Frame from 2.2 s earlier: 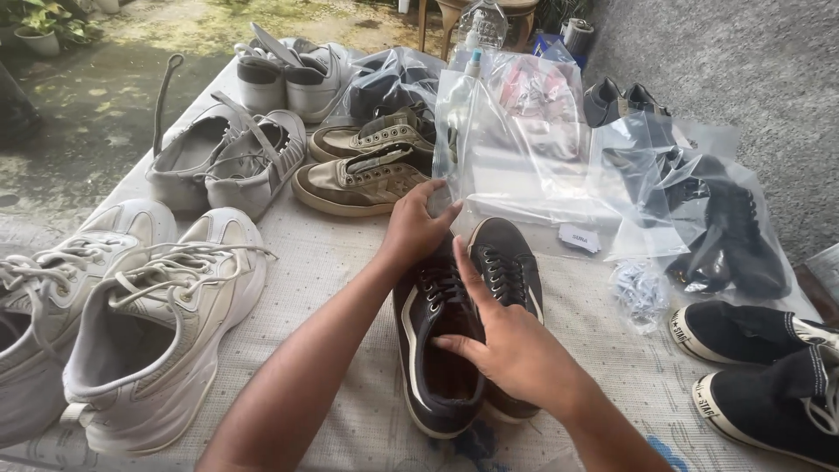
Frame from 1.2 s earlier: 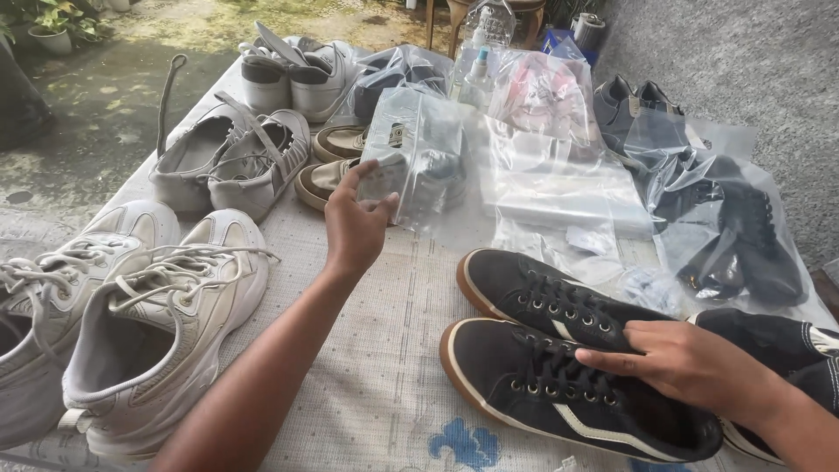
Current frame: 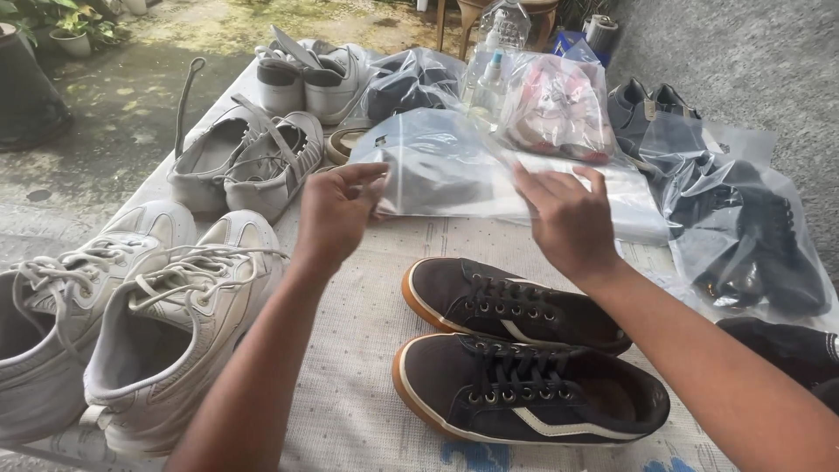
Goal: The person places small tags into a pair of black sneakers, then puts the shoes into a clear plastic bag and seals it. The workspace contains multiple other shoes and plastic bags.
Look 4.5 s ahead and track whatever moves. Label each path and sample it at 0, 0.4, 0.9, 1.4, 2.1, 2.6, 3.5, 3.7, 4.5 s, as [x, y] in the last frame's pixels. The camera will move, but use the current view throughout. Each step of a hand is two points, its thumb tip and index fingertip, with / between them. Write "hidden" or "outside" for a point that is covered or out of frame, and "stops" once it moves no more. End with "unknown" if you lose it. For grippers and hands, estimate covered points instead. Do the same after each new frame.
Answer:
clear plastic zip bag: [472, 170] [483, 197] [516, 337] [507, 348] [502, 357] [497, 353] [504, 286] [518, 246] [520, 237]
left hand: [381, 187]/[387, 167] [339, 238]/[355, 226] [370, 359]/[346, 287] [502, 344]/[484, 281] [482, 296]/[466, 247] [462, 258]/[458, 195] [422, 194]/[407, 196] [411, 197]/[404, 207] [421, 182]/[464, 204]
right hand: [528, 193]/[512, 170] [604, 237]/[580, 227] outside/[647, 408] [534, 330]/[522, 282] [569, 248]/[576, 203] [433, 279]/[442, 189] [659, 133]/[670, 136] [588, 282]/[574, 248] [486, 334]/[492, 280]

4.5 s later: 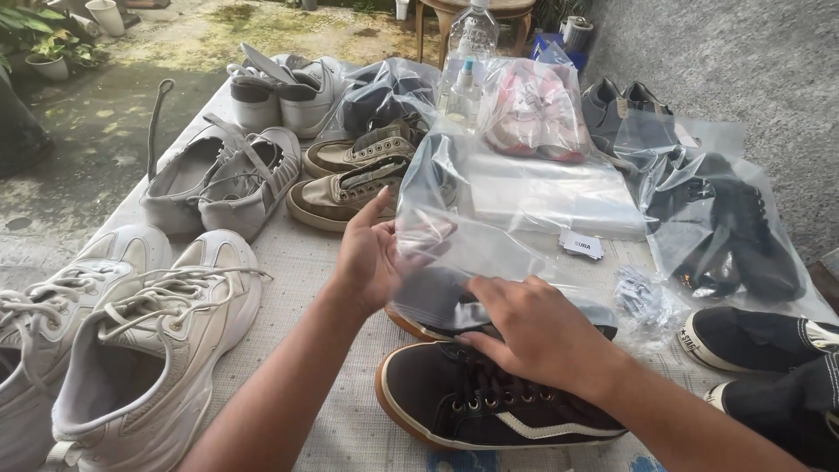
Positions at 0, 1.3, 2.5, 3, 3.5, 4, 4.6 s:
clear plastic zip bag: [492, 243] [481, 230] [487, 232] [489, 228] [500, 232] [502, 232] [510, 239]
left hand: [389, 193]/[435, 212] [469, 272]/[448, 279] [420, 253]/[415, 275] [415, 250]/[409, 288] [421, 252]/[414, 285] [419, 254]/[415, 282] [425, 246]/[429, 263]
right hand: [463, 341]/[467, 287] [498, 252]/[531, 290] [430, 244]/[451, 250] [434, 249]/[457, 271] [439, 255]/[460, 273] [435, 251]/[456, 268] [435, 240]/[438, 205]

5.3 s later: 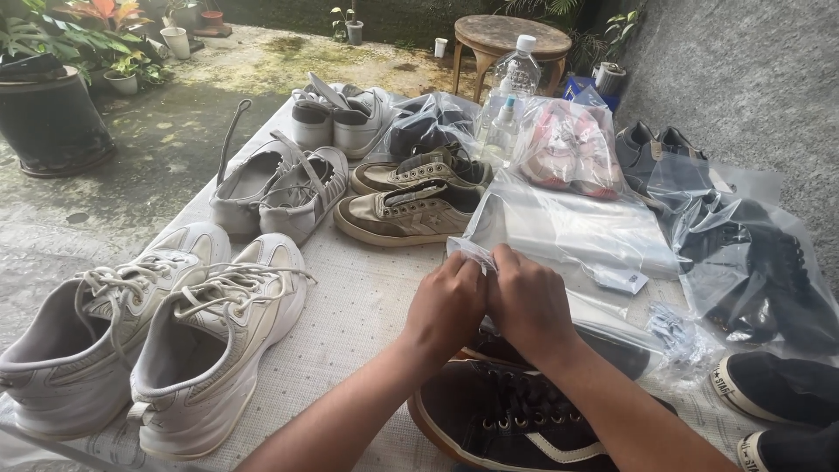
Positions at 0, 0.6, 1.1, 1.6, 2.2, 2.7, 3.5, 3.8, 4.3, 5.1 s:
clear plastic zip bag: [551, 256] [555, 251] [542, 252] [510, 241] [499, 238] [499, 234] [469, 232] [460, 227] [473, 228] [466, 209]
left hand: [474, 277]/[472, 281] [474, 280]/[474, 274] [472, 279]/[467, 283] [470, 251]/[462, 270] [470, 258]/[454, 264] [451, 258]/[451, 259] [441, 245]/[444, 236] [453, 256]/[451, 257] [465, 261]/[454, 241] [480, 250]/[467, 227]
right hand: [483, 266]/[501, 276] [493, 259]/[505, 265] [492, 250]/[504, 246] [481, 253]/[492, 248] [483, 256]/[494, 262] [501, 234]/[512, 239] [493, 263]/[489, 286] [487, 260]/[481, 252] [505, 252]/[507, 236] [487, 250]/[496, 243]

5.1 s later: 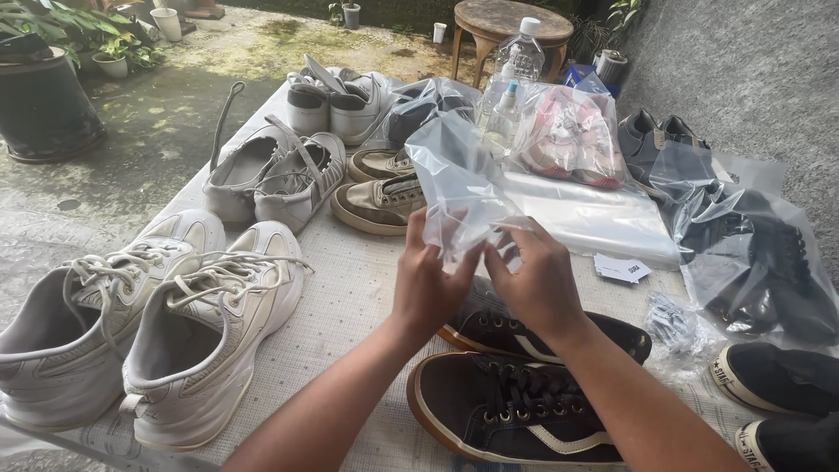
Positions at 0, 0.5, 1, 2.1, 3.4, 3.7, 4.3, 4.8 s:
clear plastic zip bag: [465, 199] [464, 212] [468, 203] [460, 179] [410, 257] [433, 234] [454, 247] [524, 245]
left hand: [480, 242]/[467, 218] [443, 248]/[455, 233] [489, 245]/[475, 216] [449, 255]/[425, 204] [478, 268]/[473, 227] [688, 375]/[697, 333] [460, 234]/[440, 186] [530, 326]/[511, 313]
right hand: [487, 241]/[496, 234] [510, 234]/[499, 230] [479, 249]/[499, 224] [522, 243]/[518, 222] [482, 335]/[461, 313] [513, 356]/[497, 346] [572, 329]/[522, 290] [657, 282]/[579, 253]

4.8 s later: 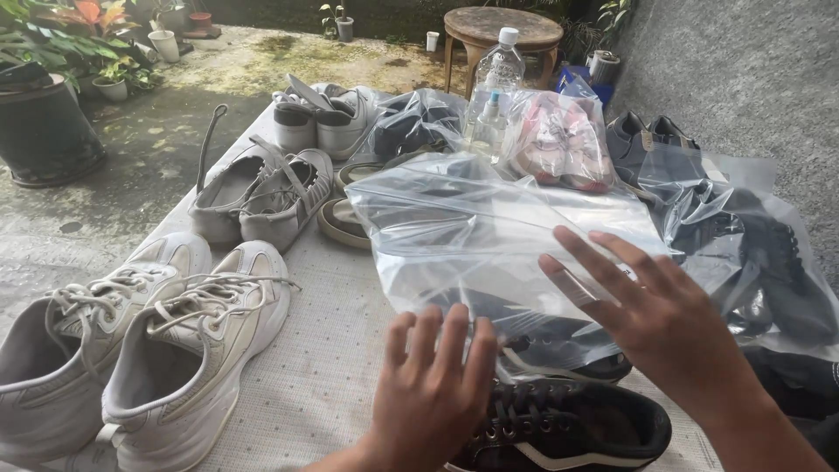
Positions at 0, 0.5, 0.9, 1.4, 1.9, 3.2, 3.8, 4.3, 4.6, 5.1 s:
clear plastic zip bag: [492, 256] [499, 267] [496, 291] [551, 318] [559, 310] [533, 351] [502, 315] [523, 321] [509, 333] [503, 341]
left hand: [500, 337]/[481, 324] [578, 394]/[572, 407] [424, 243]/[429, 235] [408, 276]/[390, 236] [419, 188]/[395, 223] [395, 223]/[394, 229] [351, 183]/[362, 206] [360, 190]/[365, 214] [348, 202]/[352, 228] [612, 293]/[535, 314]
right hand: [631, 287]/[548, 261] [530, 317]/[508, 282] [509, 363]/[500, 327] [614, 429]/[561, 295] [620, 451]/[558, 311] [503, 282]/[490, 236] [472, 221]/[496, 229] [624, 211]/[651, 232] [649, 247]/[635, 227] [625, 234]/[638, 239]

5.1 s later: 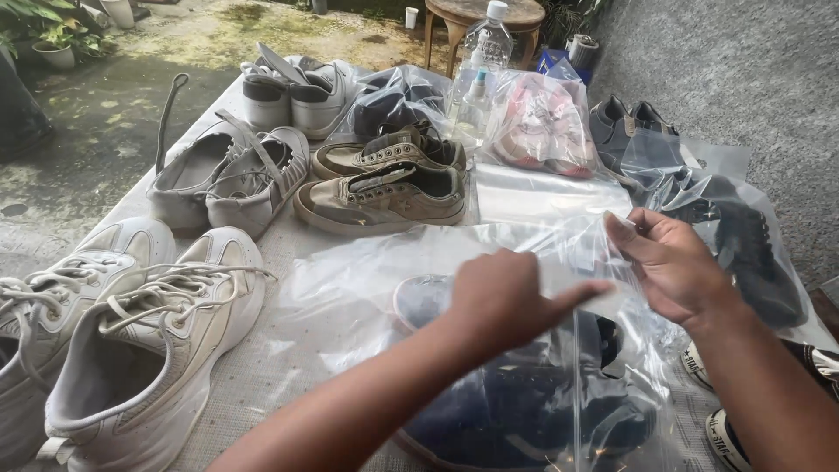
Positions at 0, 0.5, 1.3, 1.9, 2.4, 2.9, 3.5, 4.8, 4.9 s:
clear plastic zip bag: [492, 334] [481, 339] [467, 335] [481, 347] [476, 353] [459, 361] [455, 360] [455, 348] [454, 344]
left hand: [606, 286]/[527, 308] [618, 308]/[574, 310] [602, 244]/[576, 267] [488, 377]/[464, 293] [479, 391]/[437, 305] [456, 392]/[416, 309] [460, 391]/[429, 309] [587, 303]/[582, 287] [604, 297]/[567, 287]
right hand: [615, 223]/[627, 229] [593, 237]/[624, 250] [587, 388]/[593, 337] [571, 430]/[529, 331] [589, 456]/[550, 330] [639, 324]/[597, 300] [571, 365]/[576, 264] [586, 322]/[567, 295] [583, 319]/[575, 291]

